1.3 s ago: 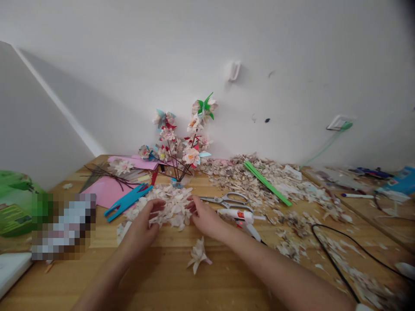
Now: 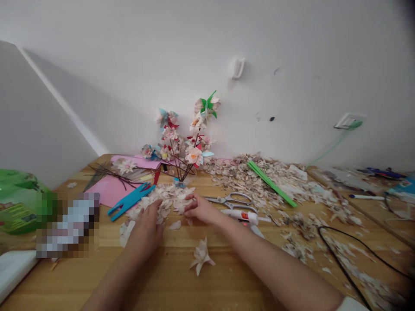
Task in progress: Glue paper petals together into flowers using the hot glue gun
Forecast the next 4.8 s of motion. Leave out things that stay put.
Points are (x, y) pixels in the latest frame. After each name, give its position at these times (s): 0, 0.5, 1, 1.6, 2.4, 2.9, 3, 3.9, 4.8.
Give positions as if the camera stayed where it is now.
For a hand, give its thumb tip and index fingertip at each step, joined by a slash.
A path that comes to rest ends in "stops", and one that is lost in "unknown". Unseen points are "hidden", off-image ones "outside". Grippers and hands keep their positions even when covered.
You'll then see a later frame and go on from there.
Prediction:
left hand: (156, 224)/(163, 201) (173, 214)/(166, 199) (176, 217)/(171, 207) (177, 218)/(174, 201) (182, 223)/(176, 205) (183, 227)/(178, 211) (179, 221)/(173, 207) (150, 215)/(151, 197) (139, 210)/(139, 193)
right hand: (184, 216)/(184, 201) (181, 224)/(185, 206) (182, 223)/(186, 207) (187, 220)/(193, 203) (189, 225)/(193, 207) (190, 228)/(193, 212) (189, 224)/(191, 210) (193, 207)/(185, 193) (167, 205)/(159, 192)

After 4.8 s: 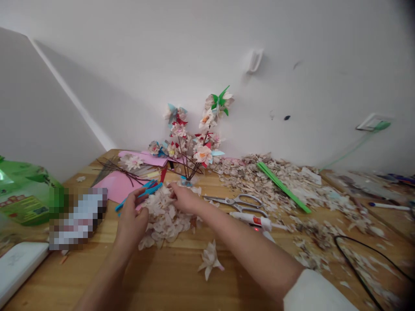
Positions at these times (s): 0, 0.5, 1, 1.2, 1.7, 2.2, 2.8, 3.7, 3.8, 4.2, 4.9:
pale paper petal: hidden hidden hidden hidden (187, 223) (197, 222) (200, 225) (199, 223) (201, 223) (202, 225) (203, 229)
left hand: (147, 207)/(147, 190) (151, 217)/(154, 205) (152, 215)/(150, 202) (165, 214)/(161, 200) (183, 221)/(180, 203) (197, 227)/(184, 205) (199, 228)/(189, 208) (201, 227)/(192, 207) (201, 227)/(192, 206) (197, 225)/(196, 208) (198, 226)/(197, 208)
right hand: (174, 204)/(166, 190) (188, 203)/(182, 189) (196, 210)/(192, 197) (187, 222)/(189, 208) (188, 230)/(188, 216) (198, 222)/(205, 214) (204, 219)/(210, 214) (214, 218)/(216, 209) (214, 222)/(211, 212) (214, 225)/(208, 213) (213, 227)/(204, 218)

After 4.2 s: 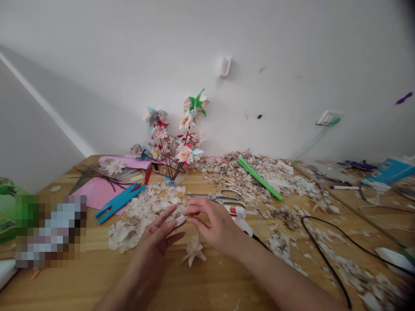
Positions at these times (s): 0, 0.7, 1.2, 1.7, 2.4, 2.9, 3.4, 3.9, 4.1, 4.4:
white hot glue gun: (234, 213) (234, 213) (234, 213) (234, 213) (234, 213) (231, 211) (230, 230) stops
pale paper petal: (180, 220) (180, 224) (181, 221) (183, 224) (180, 222) (185, 225) stops
left hand: (175, 220)/(176, 205) (176, 222)/(176, 206) (176, 221)/(174, 206) (177, 224)/(174, 208) (177, 222)/(171, 209) (182, 224)/(175, 210) (182, 225)/(175, 211) stops
right hand: (190, 219)/(184, 207) (188, 220)/(180, 213) (191, 218)/(182, 201) (189, 212)/(193, 209) (217, 232)/(219, 234) (225, 223)/(222, 213) (220, 239)/(223, 239) (218, 243)/(221, 243) (219, 242)/(222, 245) (219, 242)/(221, 241)

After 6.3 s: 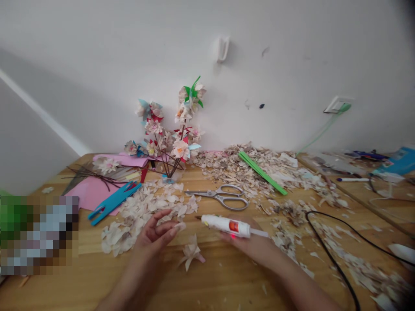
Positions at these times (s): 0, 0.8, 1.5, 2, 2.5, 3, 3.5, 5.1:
white hot glue gun: (228, 226) (231, 212) stops
stemless pale paper flower: (191, 253) (191, 253) (195, 265) (205, 268) (203, 270) (203, 271) (203, 271) (200, 266)
pale paper petal: (181, 226) (175, 222) (172, 220) (192, 258) (196, 260) hidden hidden hidden
left hand: (177, 225)/(170, 211) (172, 222)/(166, 209) (169, 222)/(162, 207) (176, 262)/(187, 235) (182, 267)/(203, 246) (180, 274)/(201, 242) (171, 280)/(196, 242) (187, 243)/(179, 218)
right hand: (220, 232)/(222, 233) (246, 208)/(259, 185) (200, 254)/(201, 232) (217, 252)/(205, 256) (212, 257)/(201, 261) (214, 256)/(202, 260) (216, 255)/(204, 253) (198, 257)/(215, 243)

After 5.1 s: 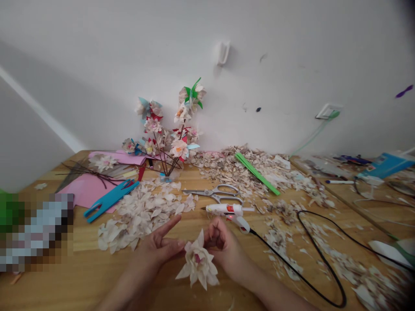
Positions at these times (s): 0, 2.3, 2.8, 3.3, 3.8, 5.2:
stemless pale paper flower: (198, 261) (197, 244) (189, 248) (187, 245) stops
left hand: (186, 239)/(177, 216) (171, 225)/(178, 209) (135, 199)/(134, 193) (154, 218)/(162, 200) (157, 209)/(147, 196) (146, 213)/(154, 189)
right hand: (196, 252)/(212, 239) (205, 241)/(215, 232) (203, 244)/(201, 236) (216, 250)/(204, 225) (226, 243)/(212, 226) (224, 220)/(223, 213)

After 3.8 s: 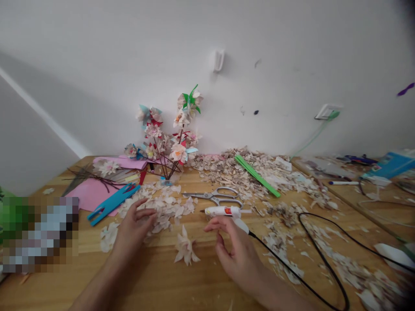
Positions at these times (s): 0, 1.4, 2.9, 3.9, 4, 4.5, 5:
white hot glue gun: (226, 213) (226, 213) (230, 214) (226, 213) (223, 214) (222, 229) (221, 229)
pale paper petal: hidden hidden (188, 215) (179, 217) stops
left hand: (157, 212)/(148, 199) (147, 216)/(155, 193) (189, 219)/(182, 194) (179, 217)/(166, 199) stops
right hand: (224, 245)/(209, 228) (224, 223)/(223, 216) (189, 212)/(198, 205) (223, 225)/(224, 219) (220, 222)/(220, 218) (211, 238)/(211, 232) (211, 236)/(212, 235)

